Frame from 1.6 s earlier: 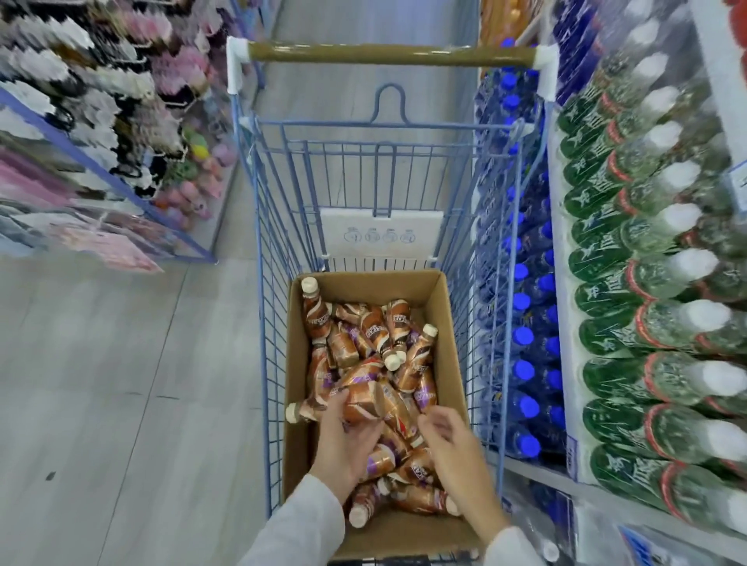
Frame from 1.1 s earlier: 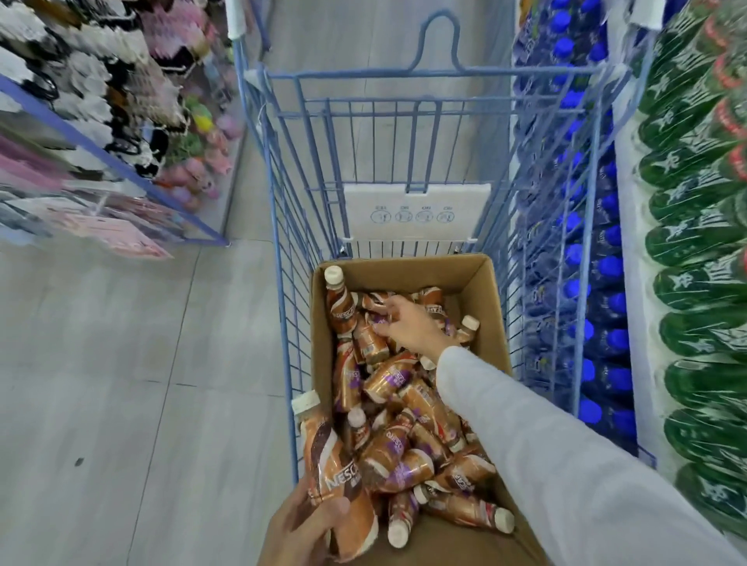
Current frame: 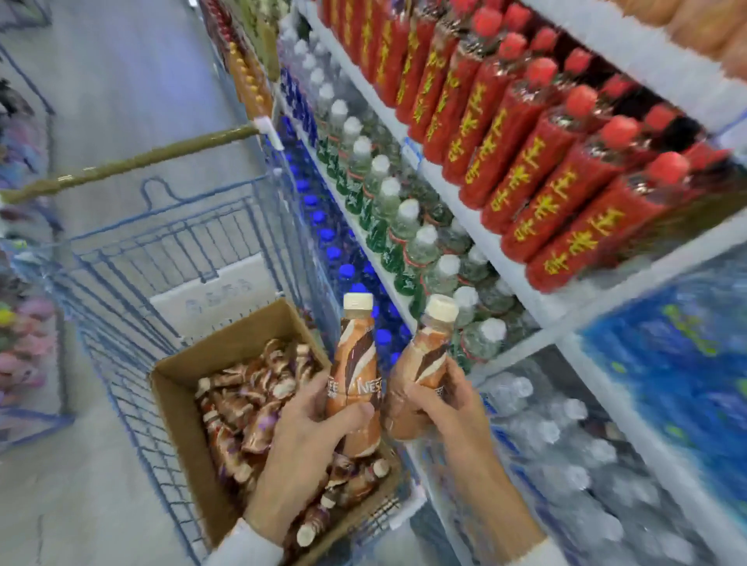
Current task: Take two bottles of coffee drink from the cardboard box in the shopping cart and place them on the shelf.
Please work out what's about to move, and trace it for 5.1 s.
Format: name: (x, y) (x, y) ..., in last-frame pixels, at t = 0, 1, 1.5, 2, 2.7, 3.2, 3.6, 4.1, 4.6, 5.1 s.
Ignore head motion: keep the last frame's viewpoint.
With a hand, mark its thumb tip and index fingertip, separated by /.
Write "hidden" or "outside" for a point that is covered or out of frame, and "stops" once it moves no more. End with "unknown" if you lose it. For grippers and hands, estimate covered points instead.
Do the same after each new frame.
brown Nescafe coffee bottle: (355, 376) hidden outside outside outside outside outside outside outside outside
brown Nescafe coffee bottle: (418, 369) hidden hidden hidden outside outside outside outside outside outside

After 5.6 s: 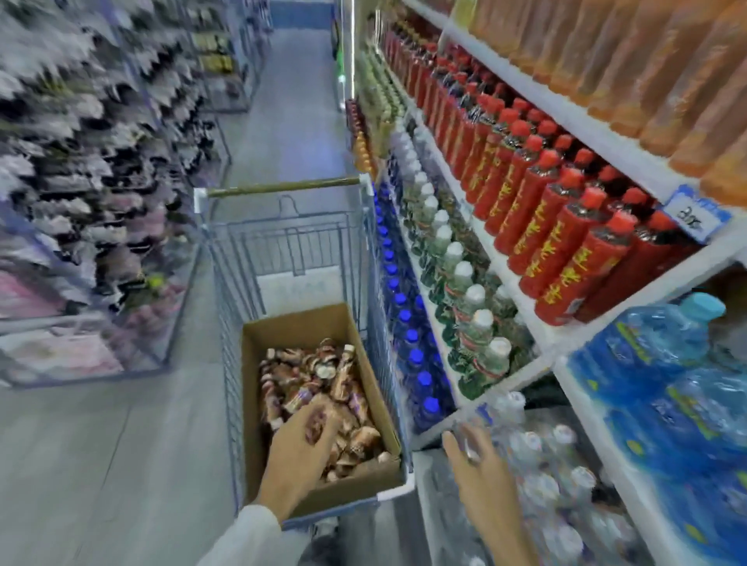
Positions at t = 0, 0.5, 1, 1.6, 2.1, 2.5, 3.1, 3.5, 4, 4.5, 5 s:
brown Nescafe coffee bottle: hidden (307, 343) (310, 347) (290, 331) (271, 378) (298, 341) (645, 478) outside hidden outside outside
brown Nescafe coffee bottle: (343, 375) (343, 375) (343, 375) (343, 375) (342, 371) (355, 362) outside hidden hidden hidden hidden
left hand: (334, 414)/(327, 402) (303, 385)/(304, 371) (311, 373)/(322, 356) (290, 339)/(292, 338) (268, 380)/(272, 385) (305, 335)/(310, 338) (671, 441)/(657, 460) outside unknown
right hand: (438, 436)/(442, 433) (364, 415)/(371, 411) (363, 446)/(370, 436) (336, 371)/(344, 374) (324, 381)/(344, 383) (334, 366)/(354, 359) outside unknown

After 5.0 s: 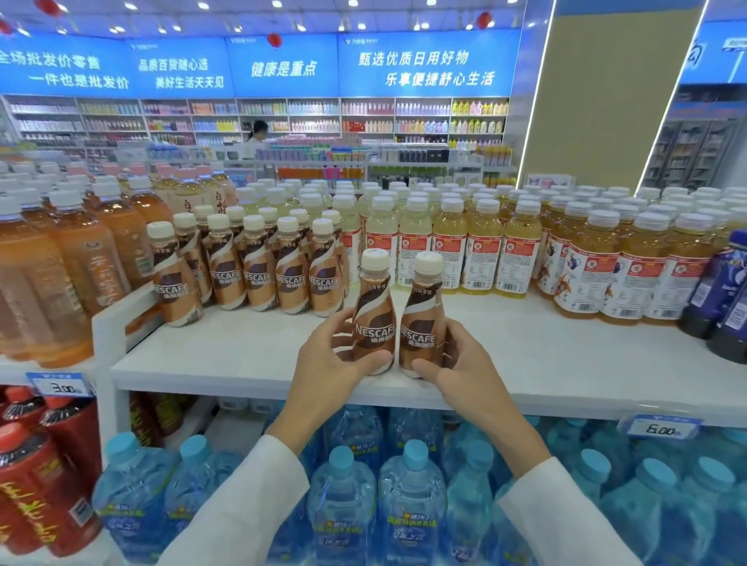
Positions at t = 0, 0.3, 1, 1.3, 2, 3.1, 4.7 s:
brown Nescafe coffee bottle: (373, 314) (374, 314) (213, 283) (211, 278) (210, 276) hidden hidden
brown Nescafe coffee bottle: (423, 315) (419, 317) (250, 284) (249, 279) (248, 277) hidden hidden
left hand: (389, 354)/(359, 311) (389, 358)/(363, 323) (219, 319)/(209, 297) (211, 312)/(194, 297) (214, 307)/(193, 296) outside outside
right hand: (409, 365)/(422, 322) (408, 365)/(429, 326) (241, 320)/(256, 296) (241, 311)/(268, 283) (240, 307)/(273, 280) outside outside

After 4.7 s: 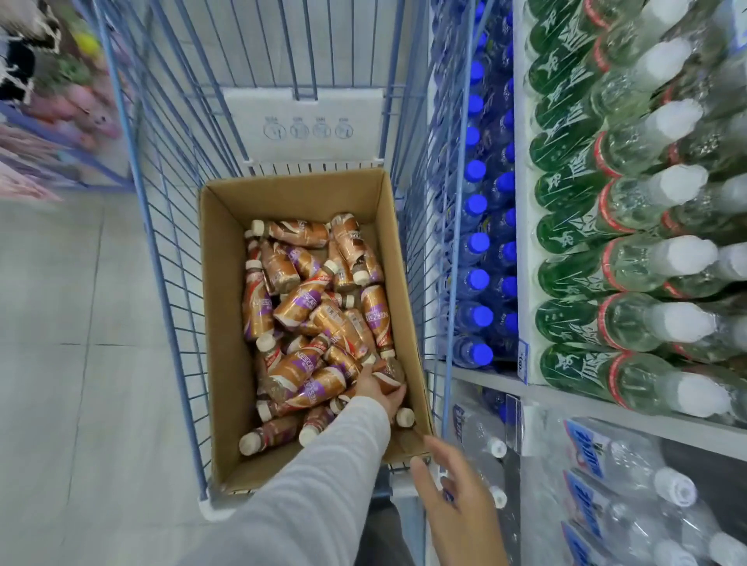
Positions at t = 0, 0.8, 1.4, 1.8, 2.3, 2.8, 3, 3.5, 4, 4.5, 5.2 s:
brown Nescafe coffee bottle: (383, 376) (169, 367) (106, 328) outside hidden hidden hidden hidden hidden hidden hidden
brown Nescafe coffee bottle: (278, 266) (278, 266) (257, 278) (532, 429) hidden hidden hidden hidden hidden hidden hidden
left hand: (386, 364)/(381, 370) (212, 389)/(222, 374) (177, 358)/(197, 336) (427, 455)/(420, 380) unknown
right hand: (410, 459)/(417, 438) (269, 254)/(292, 250) (234, 284)/(288, 280) (468, 496)/(508, 417) unknown

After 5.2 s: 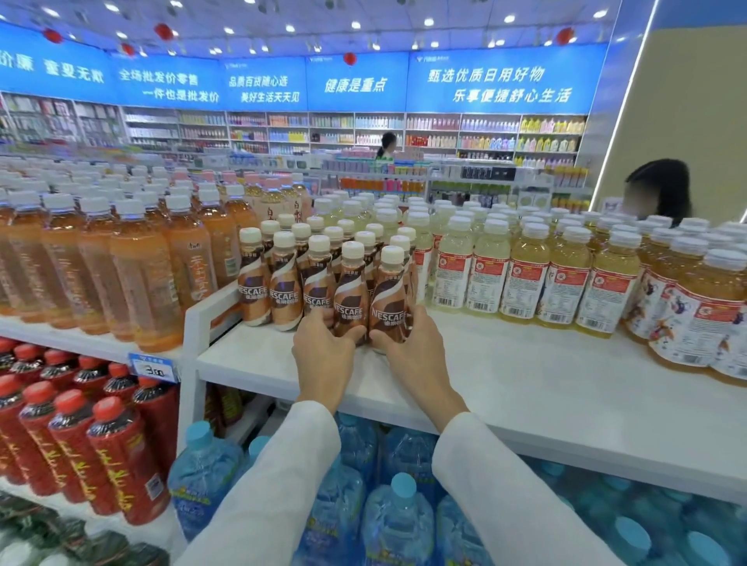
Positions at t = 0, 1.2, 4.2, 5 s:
left hand: (361, 325)/(335, 313) (285, 483)/(266, 462) unknown
right hand: (371, 331)/(401, 303) (345, 480)/(347, 440) unknown

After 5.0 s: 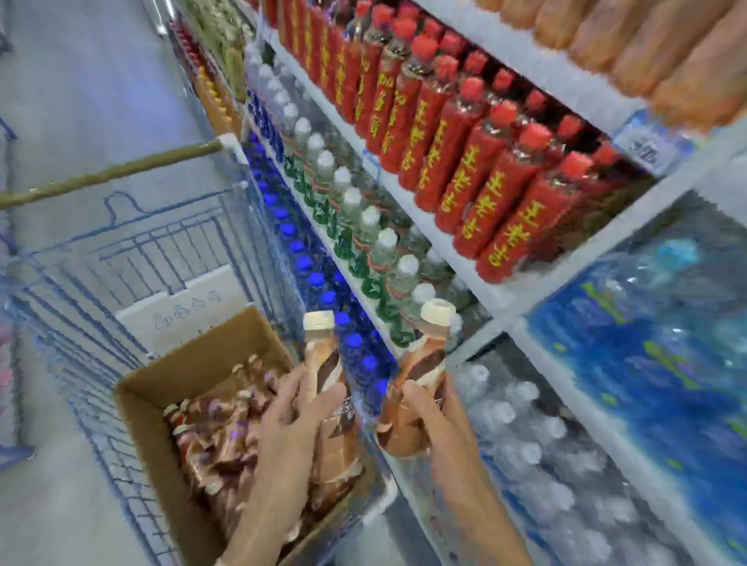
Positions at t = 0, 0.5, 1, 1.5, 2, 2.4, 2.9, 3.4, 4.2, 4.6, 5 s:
brown Nescafe coffee bottle: (328, 403) outside hidden outside outside outside outside outside outside outside outside
brown Nescafe coffee bottle: (414, 380) hidden hidden hidden hidden outside outside outside outside outside outside
left hand: (345, 395)/(331, 360) outside unknown
right hand: (398, 391)/(401, 365) outside unknown

